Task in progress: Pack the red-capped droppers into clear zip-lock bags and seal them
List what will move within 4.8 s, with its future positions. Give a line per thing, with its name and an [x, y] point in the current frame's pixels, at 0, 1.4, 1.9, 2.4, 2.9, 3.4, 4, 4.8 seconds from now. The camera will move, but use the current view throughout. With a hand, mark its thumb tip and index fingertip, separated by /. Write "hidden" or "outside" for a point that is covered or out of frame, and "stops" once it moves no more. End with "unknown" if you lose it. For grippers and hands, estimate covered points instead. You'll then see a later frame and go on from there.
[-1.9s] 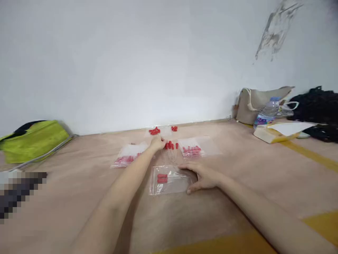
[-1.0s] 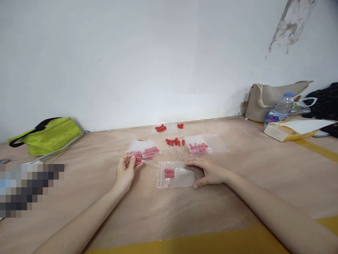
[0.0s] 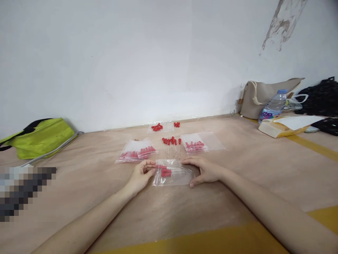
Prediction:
red-capped dropper: hidden [170, 141] [137, 160] [147, 163] [161, 166] [171, 167] hidden hidden
red-capped dropper: hidden hidden [164, 146] [164, 146] [164, 146] [164, 146] [164, 146] [158, 142]
left hand: [159, 169]/[156, 165] [168, 130]/[167, 134] [127, 153]/[127, 155] [138, 158]/[137, 160] [154, 164]/[151, 162] [161, 167]/[159, 158] [155, 157]/[160, 153] [156, 129]/[156, 130]

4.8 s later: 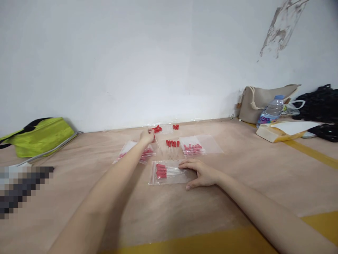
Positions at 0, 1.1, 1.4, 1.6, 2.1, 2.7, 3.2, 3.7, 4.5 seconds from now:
red-capped dropper: [157, 144] [149, 179] [145, 179] [145, 179] [148, 186] [153, 182] [154, 182] [157, 182] [159, 183]
left hand: [155, 131]/[155, 131] [143, 174]/[140, 172] [141, 179]/[138, 178] [140, 180]/[137, 180] [141, 186]/[136, 187] [143, 184]/[143, 180] [145, 184]/[145, 178] [150, 183]/[147, 181] [149, 179]/[144, 181]
right hand: [190, 191]/[179, 168] [190, 190]/[179, 168] [190, 191]/[179, 168] [189, 191]/[179, 168] [188, 191]/[179, 168] [181, 191]/[177, 170] [186, 193]/[177, 171] stops

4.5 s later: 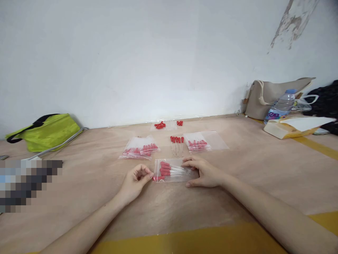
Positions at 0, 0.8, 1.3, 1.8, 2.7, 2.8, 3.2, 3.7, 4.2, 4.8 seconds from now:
clear zip-lock bag: [173, 170] [170, 171] [170, 172] [169, 173] [180, 184] [182, 189] [198, 197] [196, 137] stops
clear zip-lock bag: [215, 140] [215, 140] [215, 140] [215, 140] [215, 140] [215, 140] [215, 140] [215, 140] [215, 138] [207, 130]
left hand: [154, 173]/[149, 175] [154, 173]/[151, 173] [154, 175]/[152, 173] [157, 169]/[149, 174] [167, 168]/[162, 165] [171, 171]/[166, 167] [172, 173]/[168, 169] [173, 175]/[171, 173] [174, 178]/[172, 175] [172, 170]/[172, 168]
right hand: [190, 188]/[181, 166] [190, 188]/[182, 167] [190, 189]/[182, 168] [190, 189]/[181, 169] [180, 176]/[176, 155] [178, 177]/[174, 157] [187, 170]/[189, 171] [206, 137]/[202, 136] [212, 138]/[217, 136] [203, 131]/[203, 127]

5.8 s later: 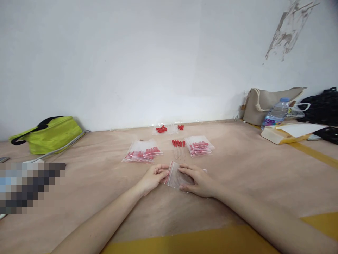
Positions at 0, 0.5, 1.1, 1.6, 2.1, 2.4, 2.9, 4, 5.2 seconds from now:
bunch of red-capped droppers: hidden [176, 147] [176, 147] [176, 147] [176, 147] [175, 149] [174, 148] [150, 172] [150, 172]
left hand: [172, 171]/[171, 168] [174, 178]/[171, 173] [176, 186]/[182, 178] [172, 181]/[174, 174] [177, 142]/[174, 139] [176, 145]/[174, 144] [176, 145]/[172, 142] [138, 169]/[138, 165] [138, 170]/[136, 167]
right hand: [182, 189]/[178, 169] [184, 192]/[179, 170] [194, 196]/[181, 172] [194, 193]/[184, 164] stops

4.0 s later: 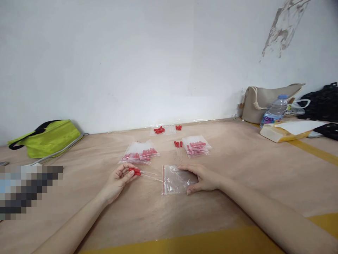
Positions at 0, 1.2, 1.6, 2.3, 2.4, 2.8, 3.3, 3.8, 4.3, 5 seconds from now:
bunch of red-capped droppers: [144, 174] [145, 174] [147, 174] [150, 170] [152, 171] [161, 179] [175, 176] [175, 176] [173, 175] [176, 172]
left hand: [134, 171]/[134, 168] [134, 173]/[132, 170] [137, 175]/[134, 172] [142, 172]/[141, 167] [144, 173]/[144, 168] [155, 179]/[154, 176] [169, 175]/[166, 170] [168, 174]/[169, 170] [162, 179]/[162, 174] [165, 178]/[163, 179]

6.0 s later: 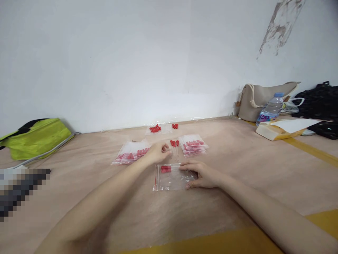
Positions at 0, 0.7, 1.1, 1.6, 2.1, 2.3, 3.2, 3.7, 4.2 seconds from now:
bunch of red-capped droppers: [174, 148] [173, 149] [158, 147] [134, 167] [139, 169] [144, 171] [165, 177] [171, 178] [171, 178]
left hand: [170, 152]/[168, 150] [181, 144]/[178, 144] [156, 135]/[154, 134] [125, 162]/[125, 156] [132, 164]/[132, 158] [138, 167]/[137, 162] [156, 181]/[156, 174] [160, 178]/[158, 173] [164, 161]/[163, 160]

